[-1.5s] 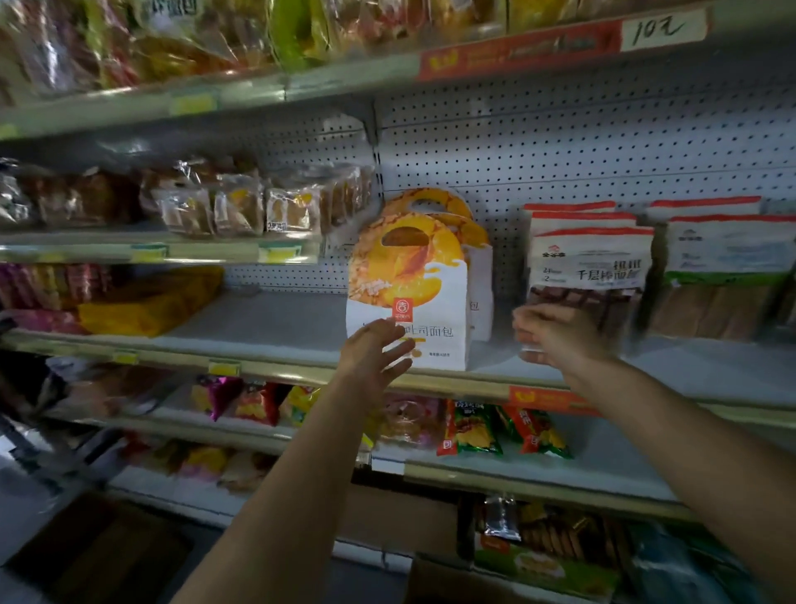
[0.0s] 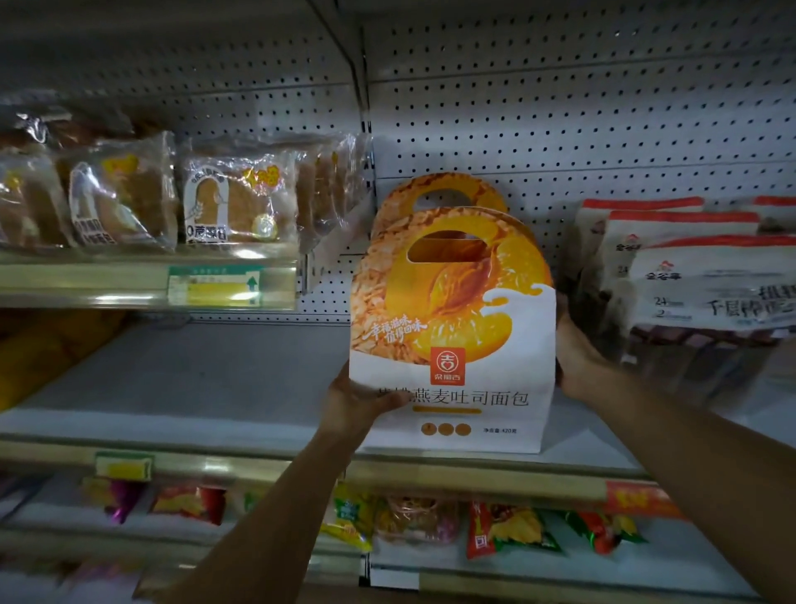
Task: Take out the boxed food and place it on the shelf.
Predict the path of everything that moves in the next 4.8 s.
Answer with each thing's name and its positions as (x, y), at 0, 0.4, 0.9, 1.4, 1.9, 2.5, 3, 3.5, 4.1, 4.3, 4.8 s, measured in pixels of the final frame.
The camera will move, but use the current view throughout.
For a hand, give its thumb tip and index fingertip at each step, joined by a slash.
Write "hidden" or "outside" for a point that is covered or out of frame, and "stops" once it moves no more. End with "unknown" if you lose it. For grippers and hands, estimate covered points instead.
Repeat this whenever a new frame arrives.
left hand: (406, 405)/(383, 364) (407, 391)/(387, 357) (409, 403)/(387, 362) (440, 378)/(399, 370) (706, 359)/(692, 350) unknown
right hand: (554, 287)/(520, 310) (555, 319)/(523, 331) (549, 325)/(532, 345) (611, 343)/(596, 359) outside unknown

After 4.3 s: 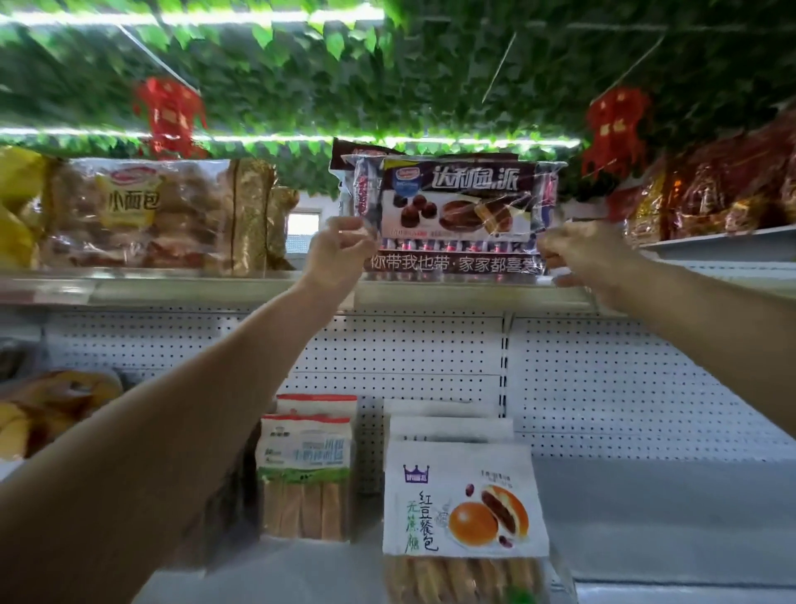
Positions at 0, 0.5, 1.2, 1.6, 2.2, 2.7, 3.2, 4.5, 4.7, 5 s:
brown chocolate pie pack: (454, 218) (454, 220) (425, 221) (423, 223) (409, 220) (411, 220) (405, 223) (413, 223) (420, 226) (407, 224)
left hand: (377, 243)/(368, 225) (391, 190)/(349, 205) (382, 228)/(362, 231) (385, 223)/(368, 235) (340, 184)/(351, 230) (375, 219)/(320, 211) (366, 234)/(313, 201) (350, 235)/(342, 212) (312, 233)/(310, 214) (172, 220)/(161, 194)
right hand: (535, 235)/(535, 240) (513, 214)/(559, 213) (479, 227)/(507, 222) (511, 172)/(484, 199) (461, 246)/(474, 224) (462, 253)/(498, 201) (453, 258)/(495, 203) (423, 246)/(443, 207) (361, 245)/(386, 222) (261, 235)/(300, 216)

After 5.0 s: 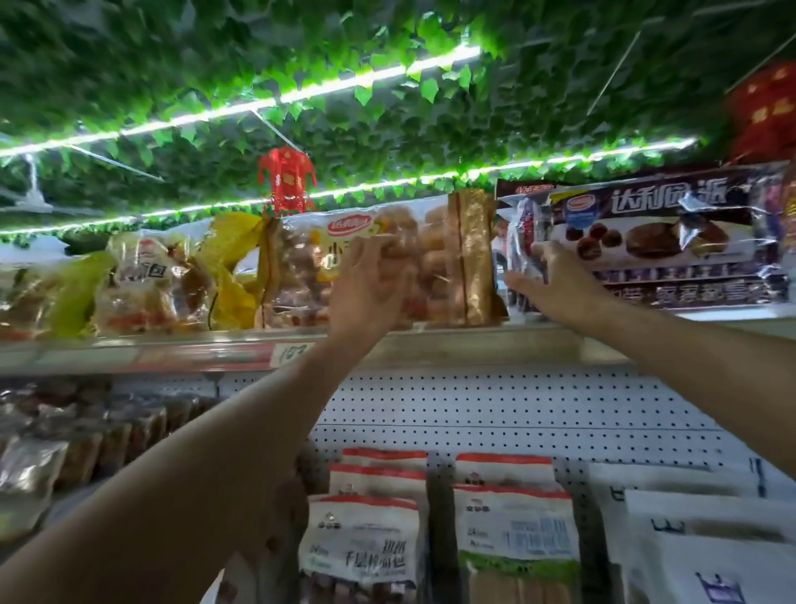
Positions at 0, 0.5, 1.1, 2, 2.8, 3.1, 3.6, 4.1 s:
left hand: (411, 265)/(393, 239) (342, 276)/(278, 245) (321, 255)/(276, 252) (248, 271)/(254, 265) (330, 292)/(306, 241) (300, 309)/(277, 261) stops
right hand: (502, 274)/(532, 247) (465, 260)/(487, 263) (457, 248)/(461, 270) (472, 249)/(470, 263) (363, 297)/(398, 231) (364, 289)/(399, 237) stops

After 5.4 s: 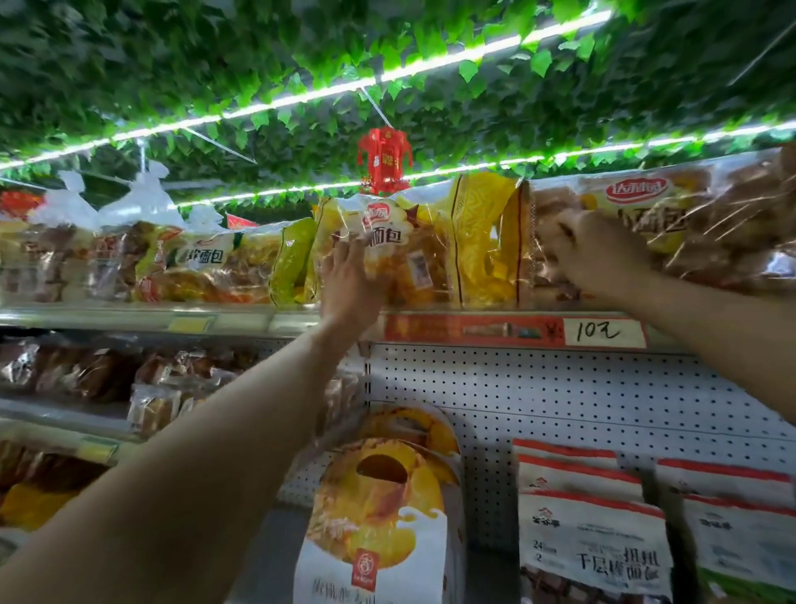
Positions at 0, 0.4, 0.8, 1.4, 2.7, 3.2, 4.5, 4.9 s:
yellow soft bread bag: (417, 243) (412, 246) (444, 241) (442, 235) (439, 246) (463, 239) stops
left hand: (384, 267)/(369, 232) (359, 289)/(323, 259) (331, 267)/(332, 270) (307, 252)/(316, 259) (334, 289)/(326, 255) (245, 292)/(245, 266) (234, 322)/(242, 281) (236, 322)/(243, 281)
right hand: (540, 224)/(548, 237) (481, 205)/(492, 213) (510, 206)/(523, 219) (527, 208)/(532, 213) (406, 275)/(445, 234) (272, 292)/(281, 266) (288, 291)/(293, 291) (289, 293)/(298, 297)

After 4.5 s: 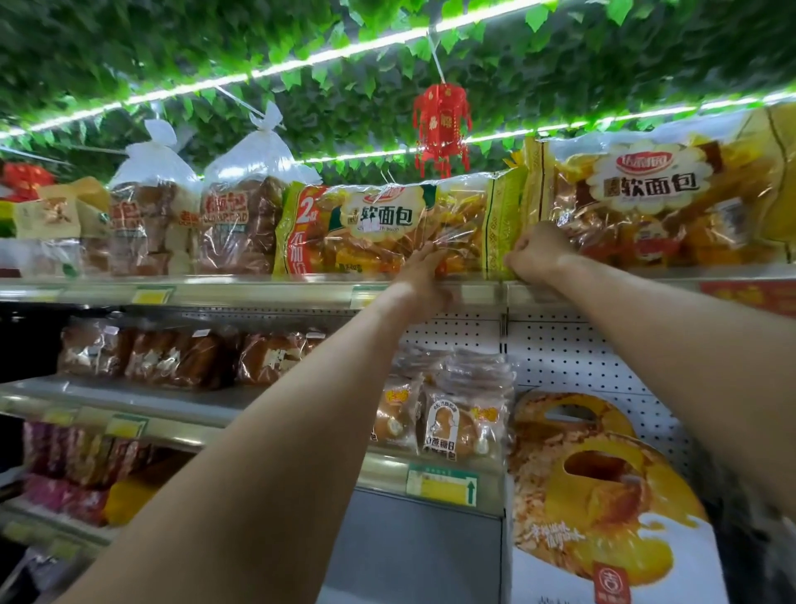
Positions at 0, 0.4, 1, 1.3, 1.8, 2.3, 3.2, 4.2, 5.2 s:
green-edged soft bread bag: (398, 230) (400, 227) (400, 228) (397, 228) (406, 231) (428, 234) (462, 233) (473, 222) (473, 222)
knotted clear Old Bread bag: (246, 205) (246, 205) (246, 205) (246, 205) (246, 205) (246, 205) (246, 205) (259, 203) (294, 205)
left hand: (447, 295)/(442, 244) (451, 295)/(445, 243) (457, 283)/(448, 238) (410, 236)/(393, 199) (311, 193)/(290, 186) (299, 200)/(301, 198) (307, 261)/(306, 217) (240, 253)/(212, 221) (253, 261)/(223, 218)
right hand: (509, 256)/(514, 256) (515, 258)/(521, 263) (511, 253)/(531, 232) (471, 261)/(479, 197) (438, 262)/(449, 175) (408, 267)/(428, 176) (360, 263)/(386, 195) (213, 262)/(229, 259) (228, 269)/(255, 257)

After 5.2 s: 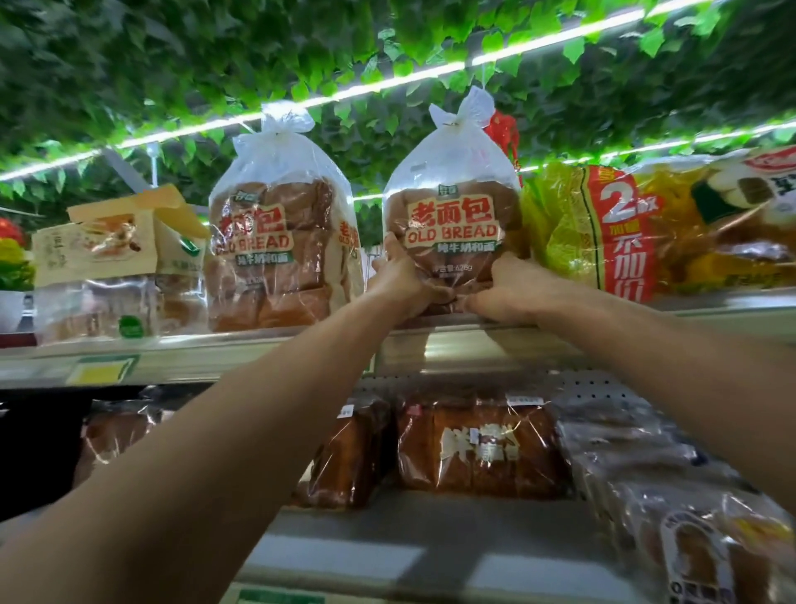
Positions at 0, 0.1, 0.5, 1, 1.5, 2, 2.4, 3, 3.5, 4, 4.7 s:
knotted clear Old Bread bag: (453, 218) (453, 218) (461, 220) (488, 226) (488, 226) (488, 226) (488, 226) (488, 226) (488, 226) (488, 226) hidden
knotted clear Old Bread bag: (281, 234) (281, 234) (281, 234) (282, 235) (304, 239) (318, 242) stops
tan-topped red bean pastry bag: (112, 276) (112, 276) (112, 276) (112, 276) (112, 276) (112, 276) (112, 276) (83, 278) (66, 284) (47, 285) outside
left hand: (448, 293)/(384, 233) (451, 293)/(386, 234) (445, 272)/(396, 229) (274, 278)/(212, 213) (290, 313)/(246, 246) (298, 304)/(277, 256) (143, 283)/(94, 227) (76, 308)/(44, 292) (67, 307)/(3, 284) (56, 308)/(15, 290) (10, 412)/outside
right hand: (456, 304)/(479, 283) (459, 300)/(498, 262) (465, 279)/(479, 251) (296, 297)/(319, 216) (308, 302)/(348, 233) (317, 300)/(363, 238) (179, 292)/(184, 235) (119, 333)/(141, 308) (107, 344)/(135, 290) (105, 335)/(129, 297) (46, 407)/(21, 392)

